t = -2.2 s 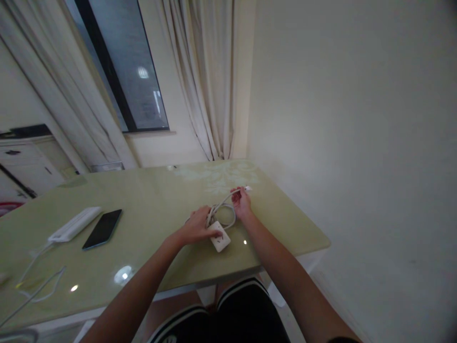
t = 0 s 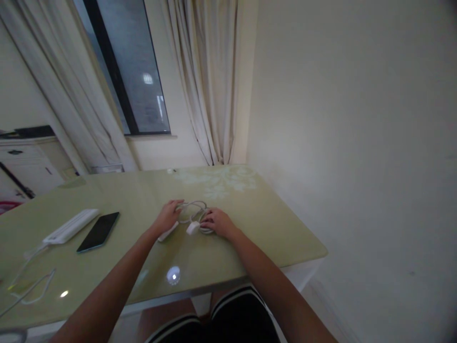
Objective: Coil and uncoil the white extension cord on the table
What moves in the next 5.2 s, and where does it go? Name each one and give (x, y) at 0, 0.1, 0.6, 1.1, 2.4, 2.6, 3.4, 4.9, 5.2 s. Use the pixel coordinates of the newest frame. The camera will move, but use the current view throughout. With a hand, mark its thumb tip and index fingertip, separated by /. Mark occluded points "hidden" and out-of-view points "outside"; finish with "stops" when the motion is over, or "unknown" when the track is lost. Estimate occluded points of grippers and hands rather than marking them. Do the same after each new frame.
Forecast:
white extension cord: (191, 216) (194, 215) (188, 214) (153, 198) (155, 201) (155, 201) (156, 201) (209, 219) (210, 217)
left hand: (180, 206)/(185, 200) (188, 207)/(192, 202) (212, 231)/(219, 222) (167, 215)/(173, 210) (207, 214)/(211, 210) (207, 214)/(211, 210) (180, 211)/(169, 208) (204, 207)/(206, 207) (221, 219)/(215, 207)
right hand: (200, 227)/(200, 224) (200, 226)/(201, 217) (226, 206)/(223, 201) (217, 208)/(213, 208) (209, 217)/(203, 214) (209, 217)/(202, 213) (214, 213)/(210, 209) (214, 208)/(214, 208) (219, 211)/(218, 211)

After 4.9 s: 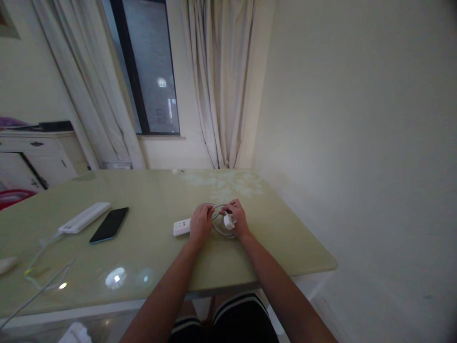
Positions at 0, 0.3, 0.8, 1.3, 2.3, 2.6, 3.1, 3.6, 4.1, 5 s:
white extension cord: (216, 221) (217, 219) (214, 217) (215, 215) (216, 213) (216, 213) (219, 213) stops
left hand: (211, 209)/(213, 209) (227, 222)/(222, 210) (216, 211)/(218, 209) (207, 205)/(194, 198) (206, 208)/(202, 204) (208, 209)/(199, 203) (201, 207)/(201, 206) (199, 195)/(204, 192) (204, 215)/(204, 209) (175, 179)/(165, 180)
right hand: (221, 210)/(221, 211) (225, 214)/(224, 214) (215, 212)/(217, 208) (217, 211)/(219, 202) (224, 205)/(224, 207) (225, 203)/(226, 212) (237, 202)/(236, 201) (234, 198)/(234, 197) (229, 201)/(227, 200) (247, 197)/(244, 198)

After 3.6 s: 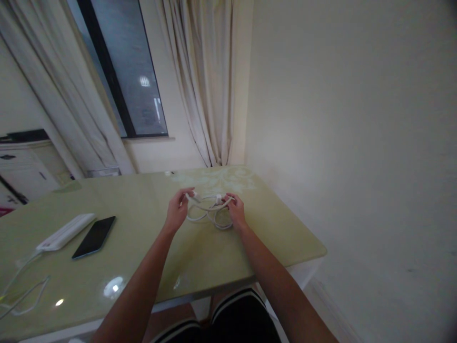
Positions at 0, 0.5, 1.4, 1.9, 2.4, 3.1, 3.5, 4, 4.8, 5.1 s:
white extension cord: (211, 209) (211, 213) (212, 211) (213, 218) (214, 216) (208, 215) (208, 208) (206, 212) stops
left hand: (188, 196)/(194, 192) (196, 215)/(196, 209) (162, 182)/(152, 183) (168, 211)/(166, 208) (217, 215)/(214, 219) (203, 207)/(202, 201) (184, 206)/(185, 203) (196, 208)/(194, 205) (189, 204)/(191, 204) (195, 206)/(195, 205)
right hand: (226, 196)/(226, 194) (220, 199)/(219, 198) (238, 192)/(236, 194) (232, 195)/(230, 199) (229, 206)/(223, 196) (213, 212)/(210, 208) (251, 191)/(251, 193) (212, 210)/(207, 201) (223, 198)/(226, 201) (230, 194)/(231, 199)

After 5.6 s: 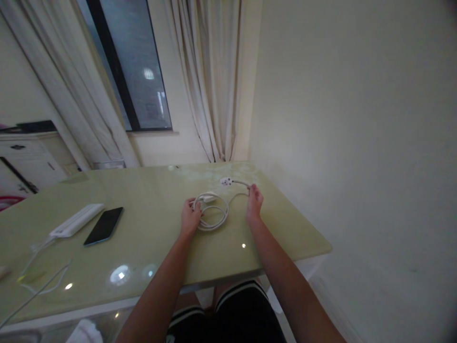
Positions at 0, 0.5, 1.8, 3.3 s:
white extension cord: (214, 209) (214, 204) (208, 197) (203, 197)
left hand: (200, 201)/(197, 199) (222, 214)/(219, 216) (199, 198)/(196, 208) (205, 202)/(207, 200)
right hand: (254, 185)/(248, 190) (267, 186)/(259, 193) (260, 196)/(262, 190) (221, 204)/(220, 204)

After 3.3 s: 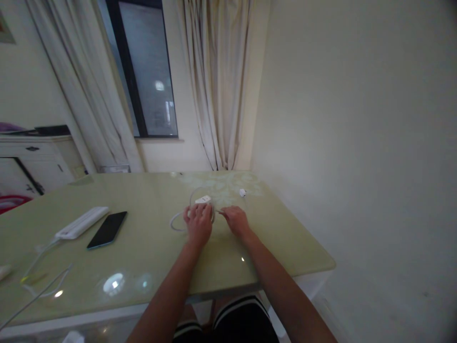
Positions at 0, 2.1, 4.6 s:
white extension cord: (206, 206) (219, 220) (235, 212)
left hand: (208, 211)/(210, 209) (163, 205)/(165, 198) (173, 200)/(174, 201)
right hand: (223, 213)/(222, 214) (243, 201)/(242, 201) (353, 144)/(361, 149)

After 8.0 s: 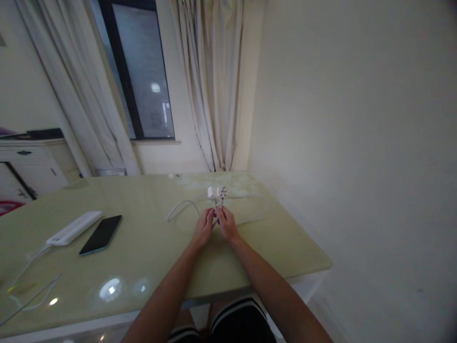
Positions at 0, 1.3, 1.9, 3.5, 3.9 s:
white extension cord: (216, 204) (218, 206) (218, 201) (225, 199) (236, 240)
left hand: (212, 211)/(217, 211) (219, 218)/(217, 230) (223, 222)/(219, 213) (209, 203)/(207, 204) (216, 197)/(225, 213)
right hand: (217, 208)/(213, 214) (219, 205)/(215, 213) (224, 196)/(221, 205) (232, 149)/(241, 163) (202, 274)/(215, 255)

